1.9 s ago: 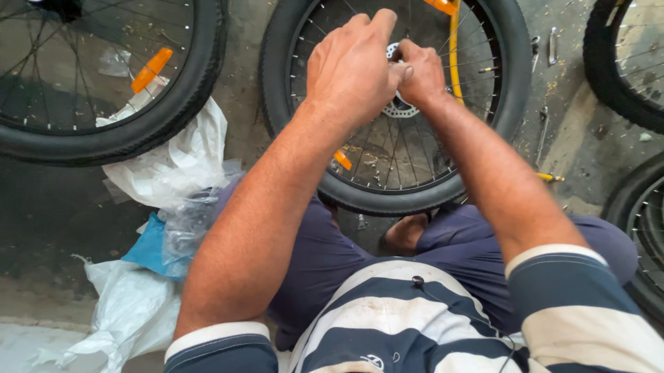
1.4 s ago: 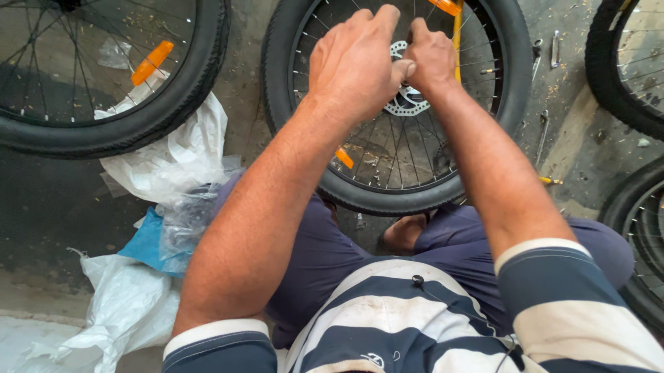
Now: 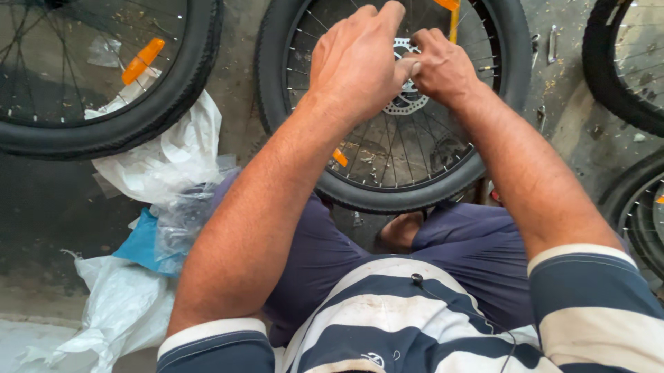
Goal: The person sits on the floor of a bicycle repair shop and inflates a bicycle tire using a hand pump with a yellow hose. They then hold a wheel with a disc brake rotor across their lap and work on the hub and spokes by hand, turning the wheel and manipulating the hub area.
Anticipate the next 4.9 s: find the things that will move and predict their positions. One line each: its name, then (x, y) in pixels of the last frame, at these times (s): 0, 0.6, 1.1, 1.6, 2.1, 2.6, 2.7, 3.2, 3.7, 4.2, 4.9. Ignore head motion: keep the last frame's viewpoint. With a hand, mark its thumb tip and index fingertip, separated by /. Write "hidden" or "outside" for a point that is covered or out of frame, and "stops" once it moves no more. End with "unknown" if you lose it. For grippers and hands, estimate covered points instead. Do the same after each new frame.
small metal hex key: (414, 50) (411, 50) (409, 51) (401, 53) (409, 61) (417, 68) (417, 62) (424, 82) (418, 75) (414, 79) (426, 62)
right hand: (407, 60)/(409, 57) (397, 59)/(401, 53) (409, 60)/(409, 57) (404, 63)/(406, 59) (403, 66)/(402, 61) (415, 63)/(418, 65) (416, 60)/(419, 62) (428, 86)/(428, 83) (427, 89)/(423, 85) (410, 93)/(416, 86) (419, 60)/(427, 57)

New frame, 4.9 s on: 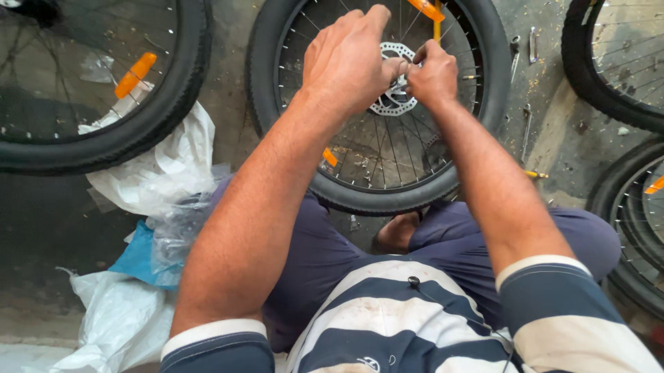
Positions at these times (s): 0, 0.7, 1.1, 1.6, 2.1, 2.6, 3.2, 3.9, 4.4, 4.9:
small metal hex key: (411, 66) (404, 75) (396, 87) (400, 74) (395, 77) (395, 63) (398, 82) (399, 68) (393, 73) (391, 84)
right hand: (404, 64)/(412, 61) (398, 82)/(404, 69) (394, 94)/(403, 89) (404, 90)/(407, 85) (388, 85)/(395, 78) (393, 67)/(394, 59) (391, 84)/(405, 88) (393, 69)/(406, 66) (401, 84)/(408, 83) (401, 100)/(407, 96)

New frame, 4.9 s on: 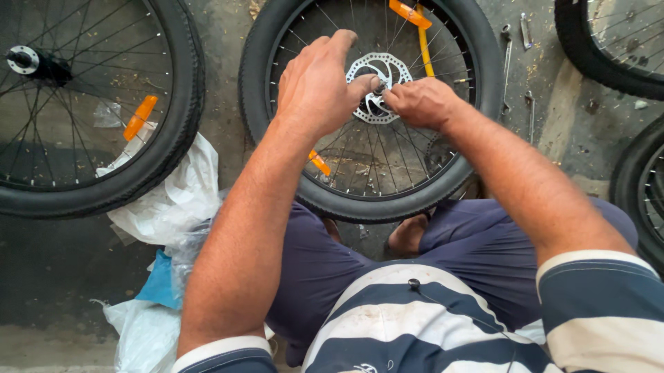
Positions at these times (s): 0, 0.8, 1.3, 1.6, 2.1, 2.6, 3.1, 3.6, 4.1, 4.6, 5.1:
small metal hex key: (382, 91) (380, 87) (388, 78) (385, 87) (382, 89) (383, 75) (382, 72) (381, 70) (381, 68) hidden hidden
right hand: (394, 105)/(399, 101) (385, 77)/(394, 84) (393, 91)/(401, 84) (383, 93)/(397, 90) (382, 83)/(395, 85) (385, 80)/(389, 78) (385, 86)/(385, 85) (376, 79)/(376, 76) (373, 76)/(385, 69) (375, 93)/(385, 85) (374, 81)/(391, 73)

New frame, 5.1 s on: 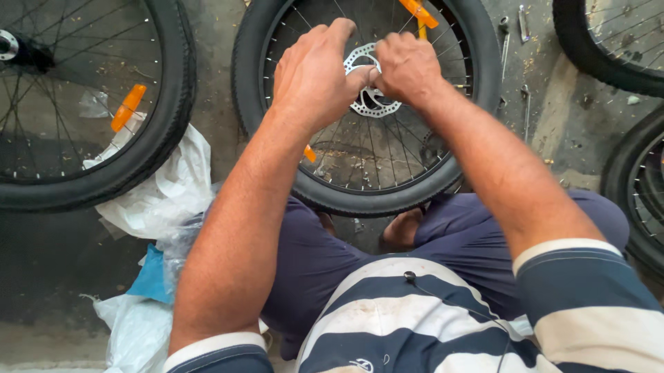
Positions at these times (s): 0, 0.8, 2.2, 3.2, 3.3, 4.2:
right hand: (371, 73)/(387, 64) (373, 74)/(381, 79) (366, 64)/(381, 69) (363, 72)/(378, 73) (369, 75)/(376, 75) (381, 53)/(387, 56)

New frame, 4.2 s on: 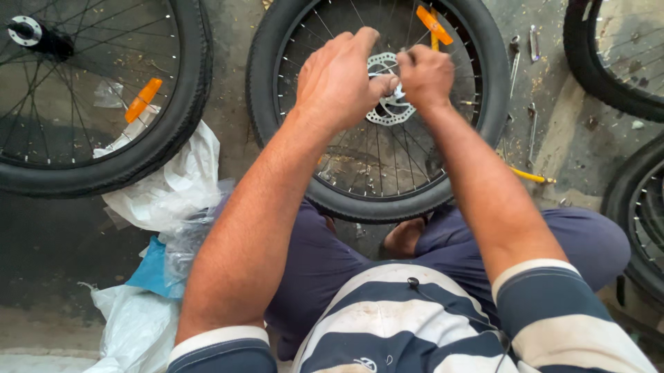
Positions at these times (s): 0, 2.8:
left hand: (391, 83)/(370, 39) (276, 129)/(278, 120)
right hand: (395, 64)/(401, 67) (398, 91)/(410, 87)

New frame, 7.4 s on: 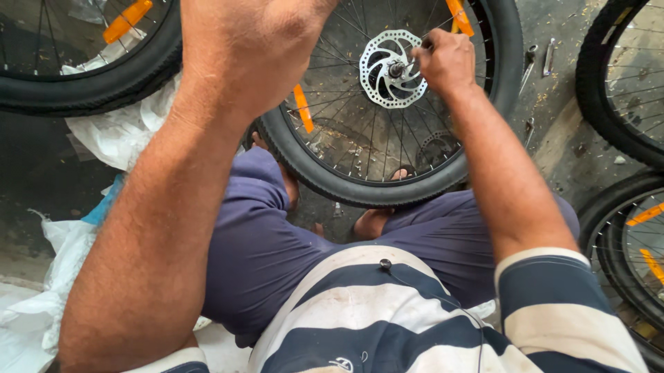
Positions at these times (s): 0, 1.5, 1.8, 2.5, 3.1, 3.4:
small metal hex key: (419, 52) (413, 55) (413, 53) (432, 40) (415, 50) (412, 51)
left hand: outside/(318, 5) outside outside/(335, 10) outside/(337, 10) outside/(346, 1) outside/(345, 4)
right hand: (411, 47)/(424, 46) (412, 47)/(435, 50) (416, 38)/(426, 48) (427, 35)/(435, 37) (415, 44)/(416, 42) (417, 47)/(413, 46)

